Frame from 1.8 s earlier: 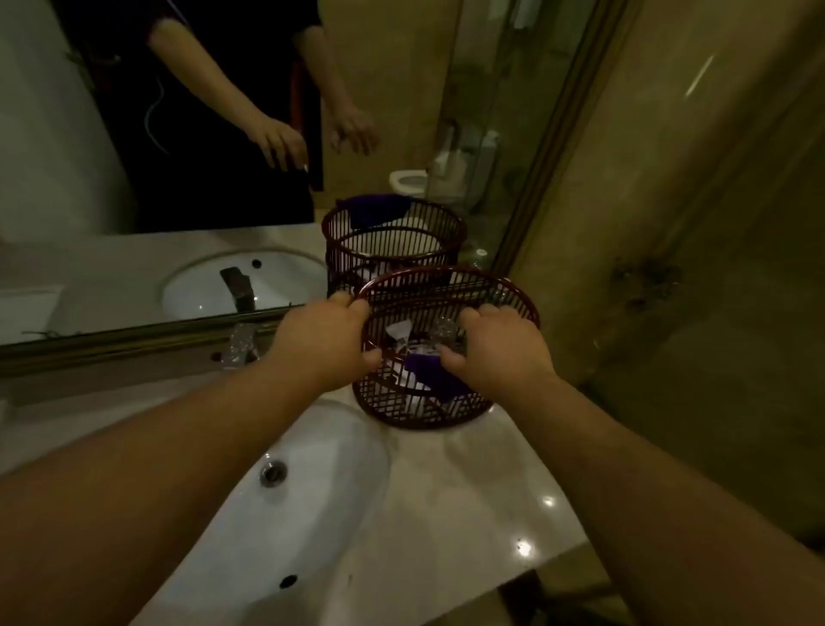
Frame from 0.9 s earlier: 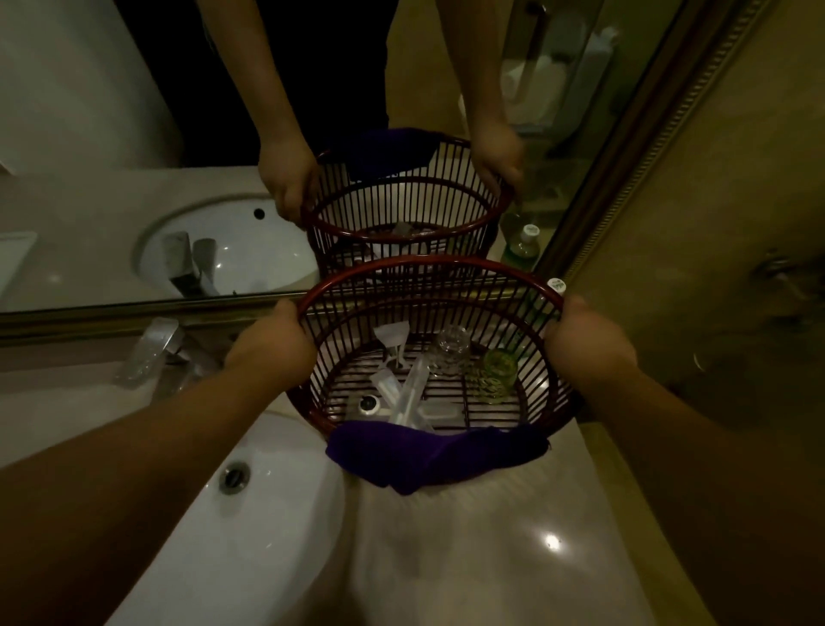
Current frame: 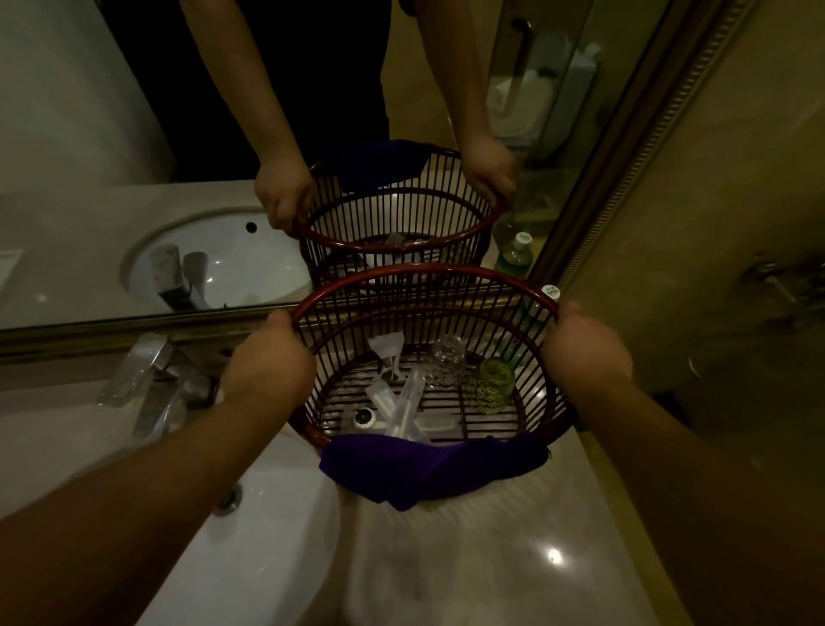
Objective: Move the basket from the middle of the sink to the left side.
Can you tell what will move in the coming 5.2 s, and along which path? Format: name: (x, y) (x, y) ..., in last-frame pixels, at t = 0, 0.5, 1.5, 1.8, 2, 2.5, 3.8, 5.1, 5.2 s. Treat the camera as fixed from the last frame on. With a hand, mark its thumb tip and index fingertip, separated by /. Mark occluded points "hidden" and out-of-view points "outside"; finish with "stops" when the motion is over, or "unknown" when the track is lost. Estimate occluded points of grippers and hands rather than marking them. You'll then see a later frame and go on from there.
dark red slatted basket: (429, 379) (430, 378) (296, 528) outside outside outside outside outside outside
clear glass cup: (446, 359) (446, 359) (340, 464) (131, 611) outside outside outside outside outside
green glass cup: (494, 383) (492, 382) (392, 511) outside outside outside outside outside outside
long white toothbrush packet: (406, 404) (406, 405) (303, 499) outside outside outside outside outside outside
long white toothbrush packet: (392, 409) (391, 409) (250, 548) outside outside outside outside outside outside
long packet with dark label: (424, 422) (423, 422) (316, 542) outside outside outside outside outside outside
small white printed sachet: (388, 354) (387, 353) (263, 455) (33, 605) outside outside outside outside outside
small round-capped bottle: (365, 418) (363, 418) (234, 532) outside outside outside outside outside outside
left hand: (296, 340)/(291, 331) (296, 342)/(290, 333) (88, 464)/(76, 445) outside outside outside outside outside outside
right hand: (560, 327)/(562, 320) (560, 326)/(562, 317) (486, 441)/(496, 412) (283, 578)/(297, 558) outside outside outside outside outside

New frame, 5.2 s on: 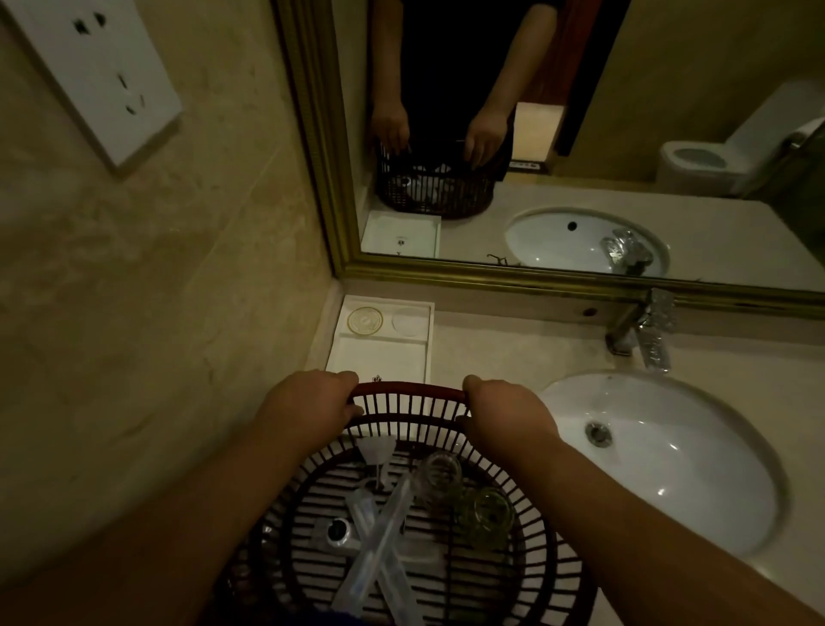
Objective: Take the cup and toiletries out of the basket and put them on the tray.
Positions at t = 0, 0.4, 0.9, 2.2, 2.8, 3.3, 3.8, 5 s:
dark red slatted basket: (405, 516) (405, 511) (406, 508) (410, 512) (414, 514) (418, 523) (396, 499) (413, 534)
clear glass cup: (437, 480) (437, 480) (437, 480) (424, 477) (403, 469) (388, 305) (353, 311) (362, 310)
left hand: (359, 404)/(343, 395) (388, 408)/(374, 388) (382, 403)/(369, 400) (381, 403)/(367, 402) (381, 405)/(367, 401) (380, 402)/(370, 395) (380, 394)/(375, 390) (382, 404)/(368, 400)
right hand: (460, 412)/(469, 401) (428, 404)/(434, 389) (416, 404)/(417, 397) (421, 493)/(416, 451) (401, 493)/(398, 433) (384, 314)/(389, 265) (358, 316)/(350, 288) (422, 454)/(441, 455)

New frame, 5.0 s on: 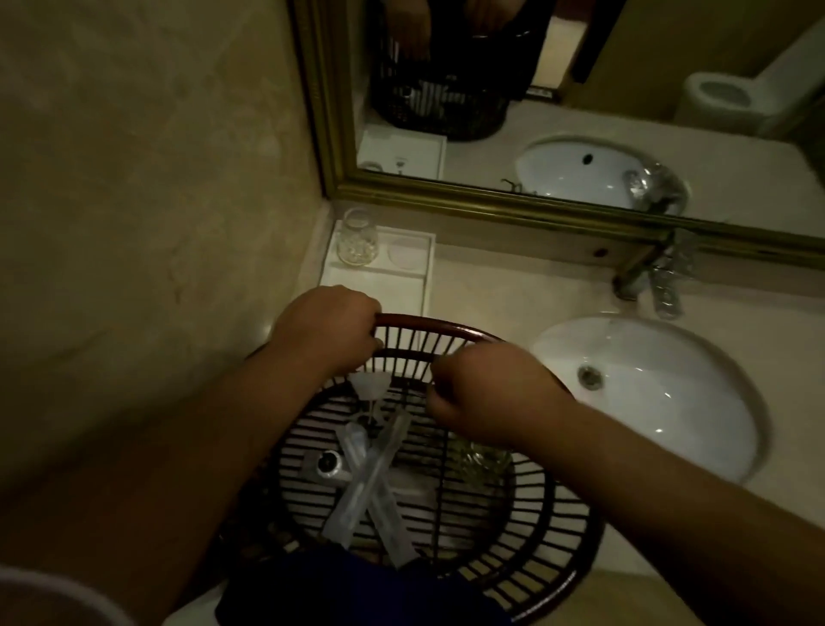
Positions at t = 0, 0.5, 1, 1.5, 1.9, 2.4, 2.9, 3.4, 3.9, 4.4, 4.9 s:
dark red slatted basket: (410, 471) (407, 472) (409, 463) (418, 442) (399, 413) (410, 423) (413, 465) (419, 466) (412, 460) (415, 452) (397, 424)
green glass cup: (478, 458) (477, 469) (412, 353) (405, 255) (397, 247) (399, 242) stops
long white toothbrush packet: (367, 478) (367, 478) (367, 478) (367, 478) (367, 478) (367, 478) (367, 478) (363, 482) (365, 451) (387, 271) (324, 289)
left hand: (380, 338)/(365, 333) (378, 340)/(361, 336) (376, 333)/(362, 337) (381, 332)/(369, 327) (372, 346)/(362, 334) (379, 330)/(366, 327) (378, 335)/(371, 325) (380, 338)/(371, 327) (381, 336)/(368, 330) (377, 335)/(368, 311) (378, 328)/(370, 326)
right hand: (427, 392)/(446, 393) (460, 454)/(446, 423) (396, 351)/(396, 294) (393, 255)/(397, 219) (396, 238)/(394, 216) (408, 229)/(400, 209) (373, 421)/(396, 427) (355, 472)/(366, 464) (386, 425)/(379, 409) (391, 249)/(382, 242) (350, 273)/(334, 267)

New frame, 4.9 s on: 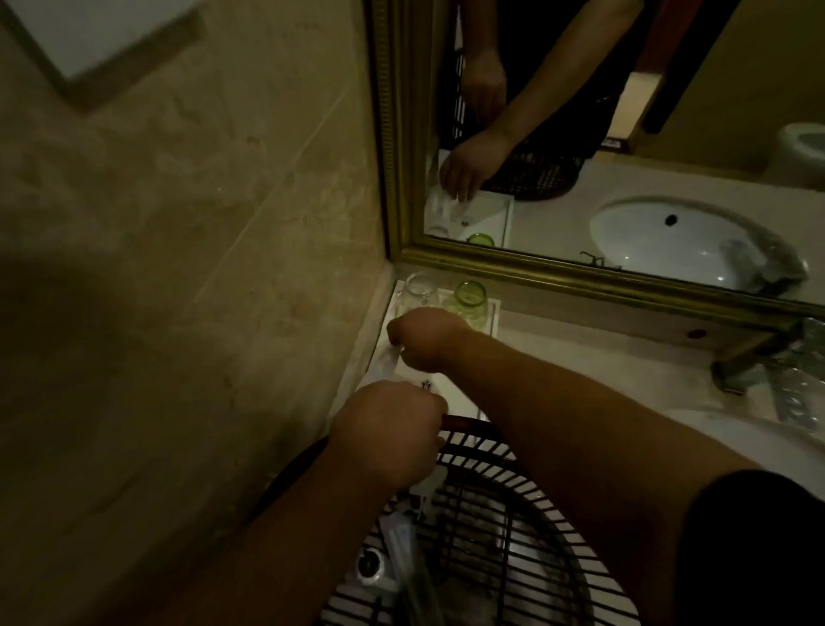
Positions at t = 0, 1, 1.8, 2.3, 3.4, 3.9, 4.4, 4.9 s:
dark red slatted basket: (458, 555) (469, 600) (477, 593) (476, 593) (478, 578) (444, 558) (452, 564) (480, 623)
long white toothbrush packet: (412, 570) (412, 570) (412, 601) (431, 580) (445, 331) (405, 367) stops
right hand: (411, 348)/(395, 339) (450, 490)/(486, 510) (405, 621)/(417, 580) (410, 603)/(397, 541) (431, 324)/(423, 323) (411, 392)/(412, 383) (410, 337)/(414, 339) (410, 602)/(434, 595)

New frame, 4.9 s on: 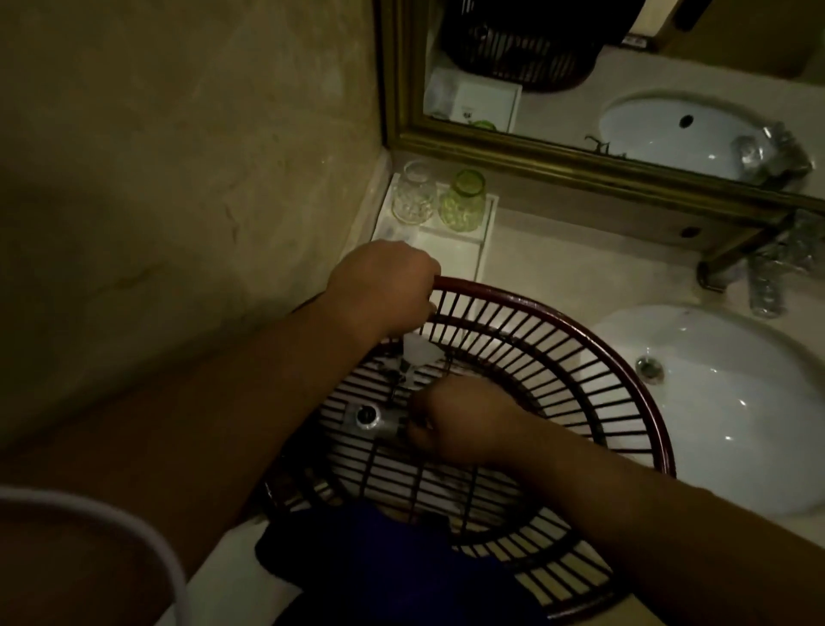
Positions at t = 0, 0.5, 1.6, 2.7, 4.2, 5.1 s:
dark red slatted basket: (462, 445) (463, 445) (456, 426) (439, 397) (453, 421) (445, 409)
long packet with dark label: (401, 427) (411, 428) (504, 147) (415, 255) (422, 250) (422, 250)
small white printed sachet: (412, 356) (412, 356) (412, 356) (412, 356) (436, 340) (458, 278)
right hand: (402, 428)/(423, 429) (410, 436)/(412, 429) (510, 169)/(487, 150) (425, 257)/(427, 257) (449, 395)/(429, 342) (453, 280)/(462, 277)

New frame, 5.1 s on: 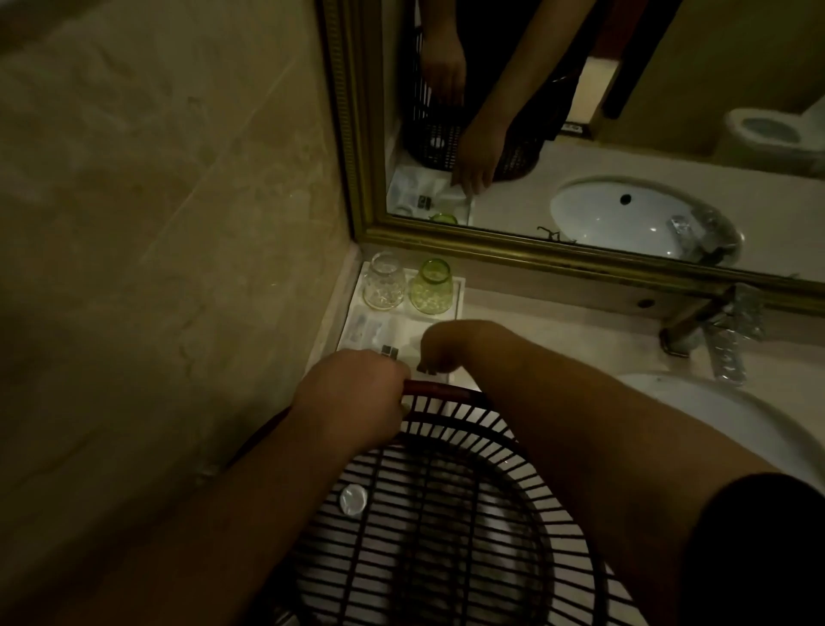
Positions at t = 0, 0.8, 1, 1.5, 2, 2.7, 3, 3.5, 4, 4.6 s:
dark red slatted basket: (425, 529) (421, 528) (434, 539) (448, 541) (436, 549) (429, 522) (427, 510) (423, 508) (424, 512) (437, 534)
small round-capped bottle: (353, 499) (353, 499) (353, 499) (345, 491) (391, 481) (417, 321) (438, 336) (438, 345) hidden hidden
right hand: (427, 369)/(436, 365) (407, 332)/(431, 351) (387, 472)/(414, 485) (340, 510)/(335, 487) (388, 485)/(390, 456) (416, 328)/(421, 317) (438, 334)/(439, 328) (437, 362)/(434, 341) (434, 357)/(438, 348) (401, 384)/(405, 401)

